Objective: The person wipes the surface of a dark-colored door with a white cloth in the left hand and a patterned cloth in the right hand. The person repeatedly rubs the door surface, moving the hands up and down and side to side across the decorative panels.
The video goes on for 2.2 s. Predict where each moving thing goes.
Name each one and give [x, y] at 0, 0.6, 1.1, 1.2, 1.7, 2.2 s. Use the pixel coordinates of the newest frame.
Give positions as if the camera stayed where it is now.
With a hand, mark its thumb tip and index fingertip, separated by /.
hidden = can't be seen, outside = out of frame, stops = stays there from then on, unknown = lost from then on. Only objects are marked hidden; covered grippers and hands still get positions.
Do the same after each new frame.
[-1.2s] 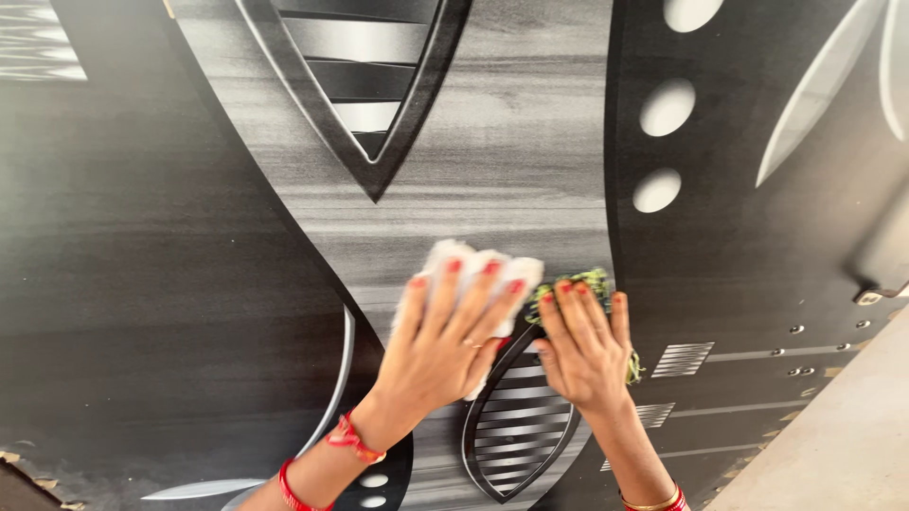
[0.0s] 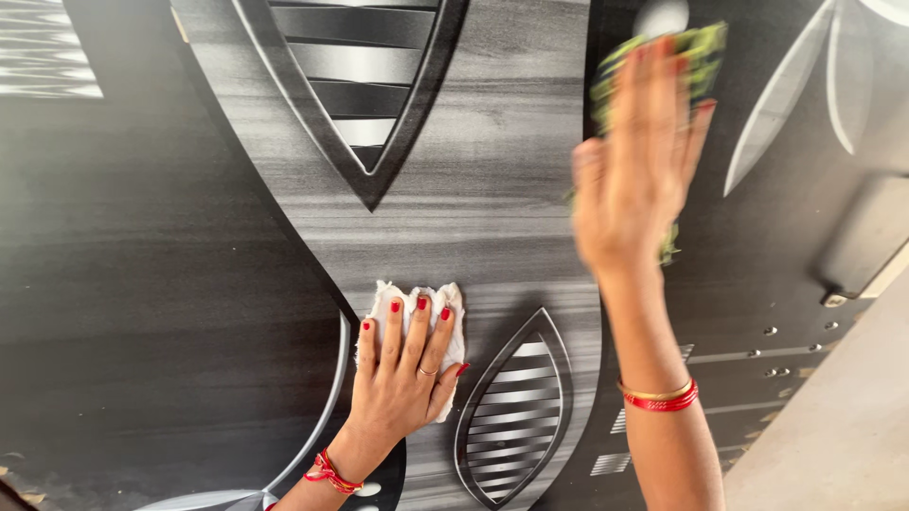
white cloth: [415, 334] [416, 339] [528, 336] [529, 337] [485, 349] [405, 354]
green and black patterned cloth: [650, 114] [792, 233] [637, 262] [694, 213] [772, 197] [509, 85]
left hand: [459, 364]/[445, 313] [457, 364]/[449, 317] [548, 370]/[563, 322] [551, 371]/[567, 324] [514, 378]/[521, 329] [446, 379]/[434, 331]
right hand: [581, 146]/[623, 73] [757, 241]/[808, 197] [590, 287]/[595, 238] [646, 240]/[673, 187] [711, 209]/[785, 163] [444, 125]/[448, 40]

